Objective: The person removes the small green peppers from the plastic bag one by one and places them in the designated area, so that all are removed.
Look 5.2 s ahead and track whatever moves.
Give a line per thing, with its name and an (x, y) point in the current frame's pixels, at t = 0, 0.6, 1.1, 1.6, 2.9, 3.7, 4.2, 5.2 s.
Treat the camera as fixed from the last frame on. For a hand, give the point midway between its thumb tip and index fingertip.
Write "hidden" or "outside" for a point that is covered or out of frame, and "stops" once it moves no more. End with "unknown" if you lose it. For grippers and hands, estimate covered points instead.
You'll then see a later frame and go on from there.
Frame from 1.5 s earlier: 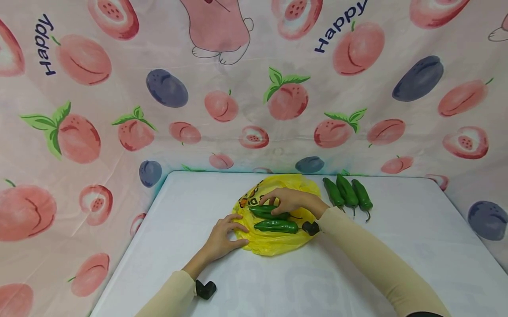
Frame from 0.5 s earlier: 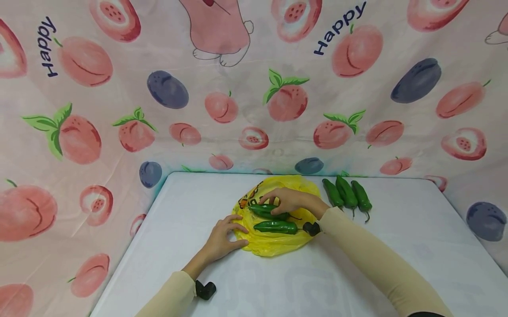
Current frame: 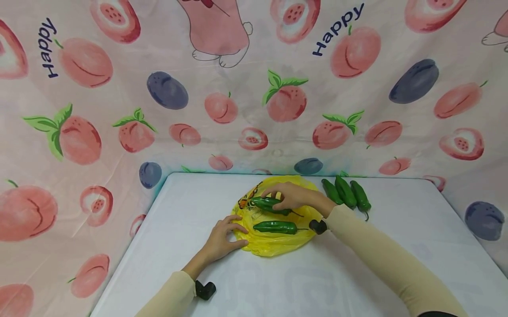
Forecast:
small green pepper: (271, 206) (278, 201) (284, 204) (290, 207) (312, 214) (321, 218) (333, 222) (342, 232)
right hand: (268, 204) (274, 199) (281, 202) (288, 205) (310, 211) (320, 214) (331, 218) (341, 225)

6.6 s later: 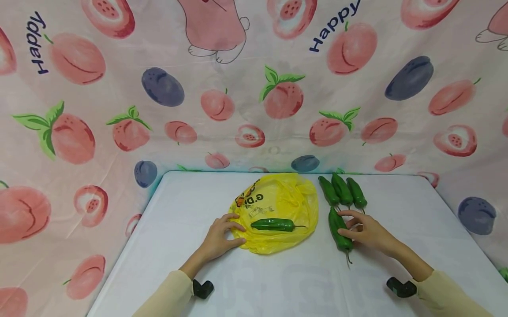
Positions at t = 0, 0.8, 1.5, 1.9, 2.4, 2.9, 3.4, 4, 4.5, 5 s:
right hand: (337, 223) (339, 223) (343, 215) (341, 209) (339, 209) (337, 209) (330, 200) (306, 195) (291, 196) (279, 200)

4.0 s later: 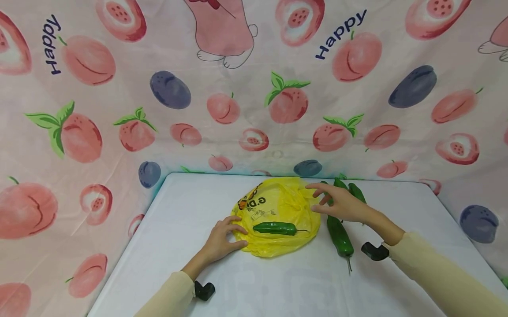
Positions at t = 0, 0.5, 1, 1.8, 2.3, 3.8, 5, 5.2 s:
right hand: (309, 199) (294, 200) (282, 203) (272, 208) (270, 212) (272, 226) stops

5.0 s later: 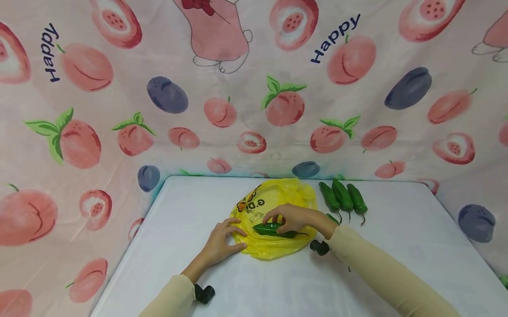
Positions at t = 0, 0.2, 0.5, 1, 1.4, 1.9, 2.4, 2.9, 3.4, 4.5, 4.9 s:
small green pepper: (275, 230) (274, 229) (275, 230) (275, 229) (274, 223) (271, 213) (270, 208) (276, 207) (292, 207) (327, 212) (339, 216)
right hand: (271, 229) (272, 230) (272, 230) (272, 229) (271, 223) (268, 213) (267, 206) (274, 205) (289, 206) (324, 209) (335, 212)

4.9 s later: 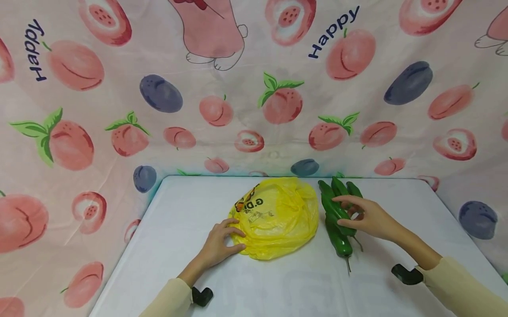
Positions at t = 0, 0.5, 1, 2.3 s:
small green pepper: (339, 217) (350, 223) (355, 230) hidden
right hand: (335, 212) (347, 218) (353, 223) unknown

